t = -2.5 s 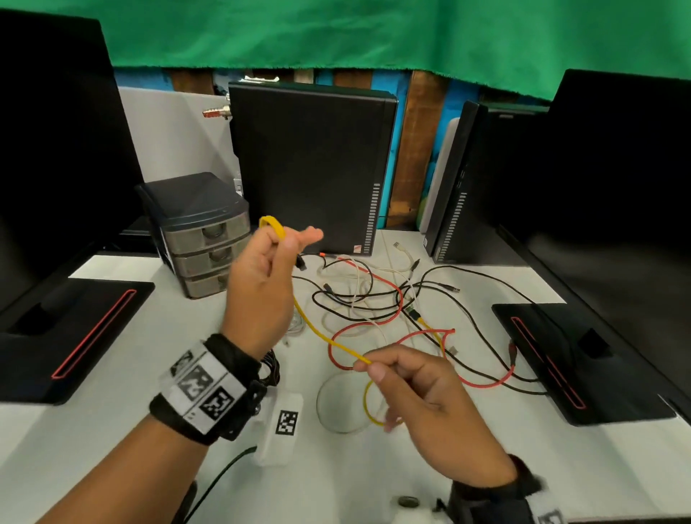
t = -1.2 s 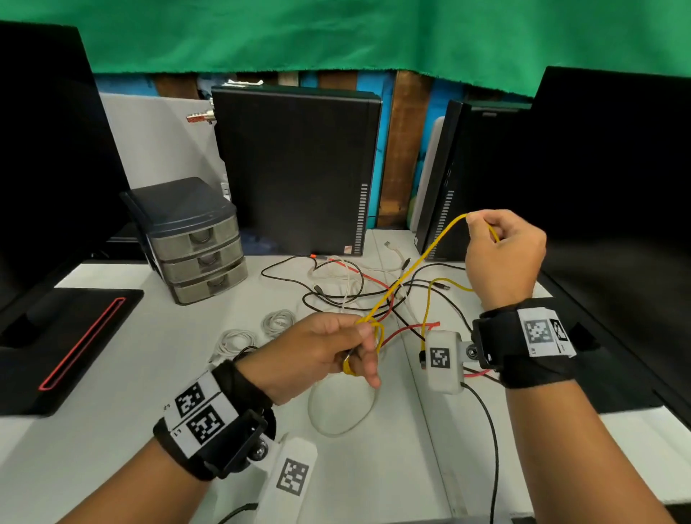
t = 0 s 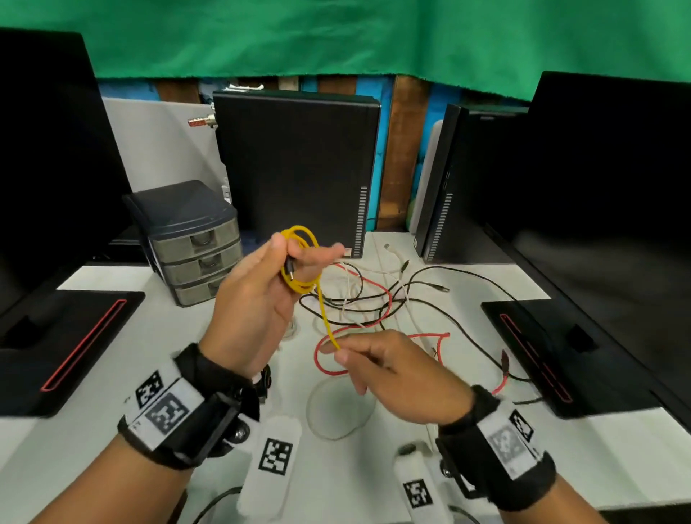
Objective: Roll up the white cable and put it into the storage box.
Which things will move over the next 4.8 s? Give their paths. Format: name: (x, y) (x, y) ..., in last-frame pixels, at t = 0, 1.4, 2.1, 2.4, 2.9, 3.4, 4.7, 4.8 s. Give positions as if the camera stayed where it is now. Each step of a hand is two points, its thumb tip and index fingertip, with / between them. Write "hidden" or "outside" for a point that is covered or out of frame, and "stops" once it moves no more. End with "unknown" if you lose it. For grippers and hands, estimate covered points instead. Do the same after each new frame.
yellow cable: (303, 265) (350, 342) (360, 320) (355, 325) (359, 318) (361, 327) (370, 323) (374, 327)
left hand: (280, 235)/(302, 256) (355, 277)/(344, 345) (341, 289)/(354, 313) (340, 283)/(367, 292) (347, 287)/(360, 301) (357, 308)/(371, 301) (340, 312)/(368, 300) (344, 315)/(370, 306)
right hand: (338, 350)/(319, 355) (349, 310)/(344, 326) (387, 298)/(381, 289) (371, 316)/(361, 313) (365, 329)/(372, 282) (373, 314)/(372, 292) (396, 323)/(397, 307) (398, 325)/(399, 308)

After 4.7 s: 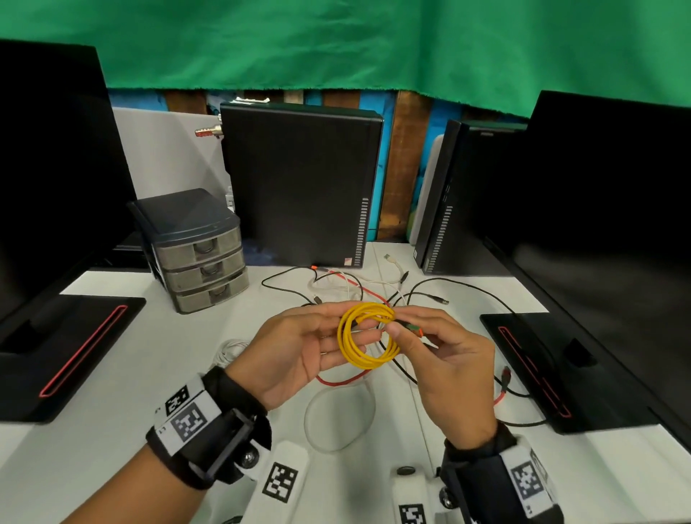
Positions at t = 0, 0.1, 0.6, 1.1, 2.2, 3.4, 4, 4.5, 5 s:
yellow cable: (369, 334) (378, 337) (396, 344) (393, 345) (305, 325) (278, 362) (267, 361) (245, 345) (263, 346)
white cable: (340, 413) (340, 413) (340, 413) (340, 413) (340, 413) (340, 413) (340, 413) (340, 413) (355, 371)
coiled black cable: (243, 370) (243, 370) (243, 370) (243, 370) (243, 370) (245, 387) (249, 372) (225, 350) (220, 357)
left hand: (340, 322)/(367, 310) (344, 325)/(370, 317) (359, 346)/(377, 324) (356, 346)/(381, 326) (312, 310)/(322, 298) (261, 374)/(245, 379) (238, 390)/(249, 365) (216, 369)/(224, 355) (326, 394)/(320, 396)
right hand: (395, 334)/(396, 318) (398, 336)/(399, 319) (404, 341)/(402, 321) (415, 330)/(411, 320) (334, 309)/(341, 302) (279, 380)/(281, 351) (296, 373)/(274, 364) (270, 355)/(252, 351) (341, 277)/(342, 286)

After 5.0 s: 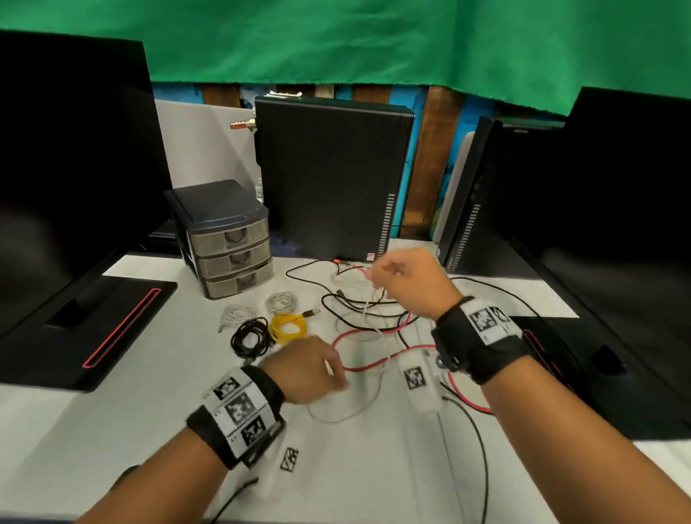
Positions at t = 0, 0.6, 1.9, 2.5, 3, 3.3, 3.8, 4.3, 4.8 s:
white cable: (378, 362) (385, 395) (340, 319) (381, 277) (415, 310) (386, 276) (424, 295) (347, 246) (331, 240)
left hand: (348, 383)/(341, 385) (370, 430)/(372, 435) (295, 236)/(325, 241) (348, 239)/(382, 259) (393, 292)/(420, 321) (361, 253)/(402, 252) (391, 289)/(424, 308) (343, 251)/(362, 278) (310, 222)/(347, 215)
right hand: (367, 270)/(368, 279) (390, 393)/(399, 397) (363, 348)/(348, 346) (399, 304)/(381, 297) (420, 278)/(410, 287) (398, 295)/(384, 301) (433, 245)/(424, 258) (371, 325)/(360, 346) (363, 345)/(354, 360)

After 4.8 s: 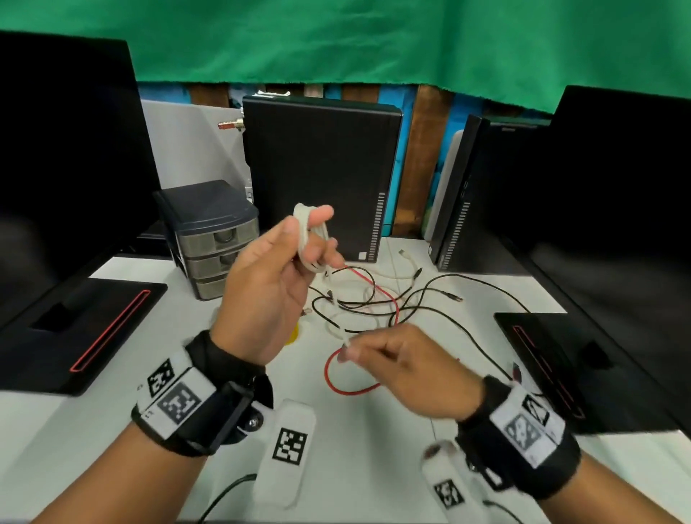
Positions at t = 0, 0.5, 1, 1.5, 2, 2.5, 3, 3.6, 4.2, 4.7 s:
white cable: (311, 240) hidden (368, 279) (357, 281) (356, 282) (309, 266) (374, 288) (415, 303) (441, 343) (335, 332)
left hand: (295, 222)/(332, 214) (366, 269)/(386, 312) (323, 236)/(324, 284) (329, 238)/(332, 289) (331, 257)/(334, 287) (283, 236)/(290, 267) (338, 260)/(342, 293) (378, 289)/(364, 318) (394, 331)/(385, 316) (318, 287)/(321, 279)
right hand: (352, 345)/(343, 360) (406, 252)/(393, 254) (383, 237)/(374, 236) (375, 247)/(368, 249) (336, 281)/(336, 291) (370, 300)/(364, 297) (355, 286)/(339, 281) (393, 293)/(393, 298) (404, 328)/(396, 343) (347, 326)/(353, 323)

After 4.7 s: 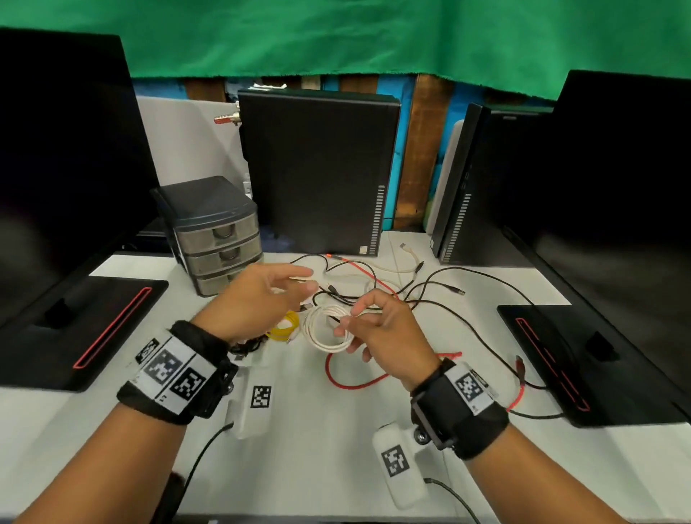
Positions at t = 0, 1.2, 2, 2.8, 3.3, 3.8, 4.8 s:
white cable: (327, 326) (312, 369) stops
red cable: (365, 382) (435, 357) (465, 330) (470, 262) (408, 306) (476, 343) (464, 290)
left hand: (315, 282)/(319, 273) (403, 379)/(403, 379) (427, 339)/(428, 298) (366, 252)/(380, 290) (295, 217)/(310, 226) (438, 344)/(455, 387) (397, 299)/(385, 321)
right hand: (346, 320)/(352, 317) (459, 370)/(467, 372) (474, 327)/(468, 322) (531, 292)/(525, 283) (432, 354)/(412, 357) (483, 316)/(471, 330) (485, 315)/(475, 304)

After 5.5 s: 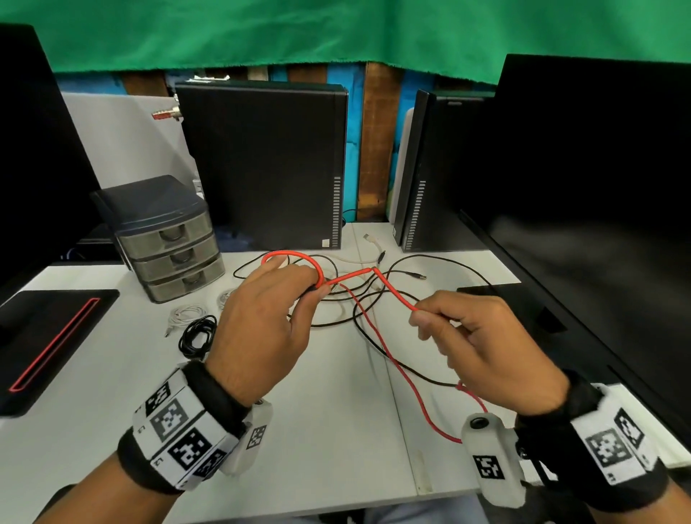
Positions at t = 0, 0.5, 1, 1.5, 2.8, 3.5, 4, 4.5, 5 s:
red cable: (374, 270) (365, 248) (393, 38) outside outside outside outside outside outside
left hand: (323, 283)/(317, 293) (272, 242)/(269, 252) (277, 95)/(272, 111) outside outside outside outside/(268, 12) outside outside
right hand: (417, 309)/(417, 332) (448, 298)/(459, 295) (457, 43)/(461, 59) outside outside outside outside outside/(345, 12) outside

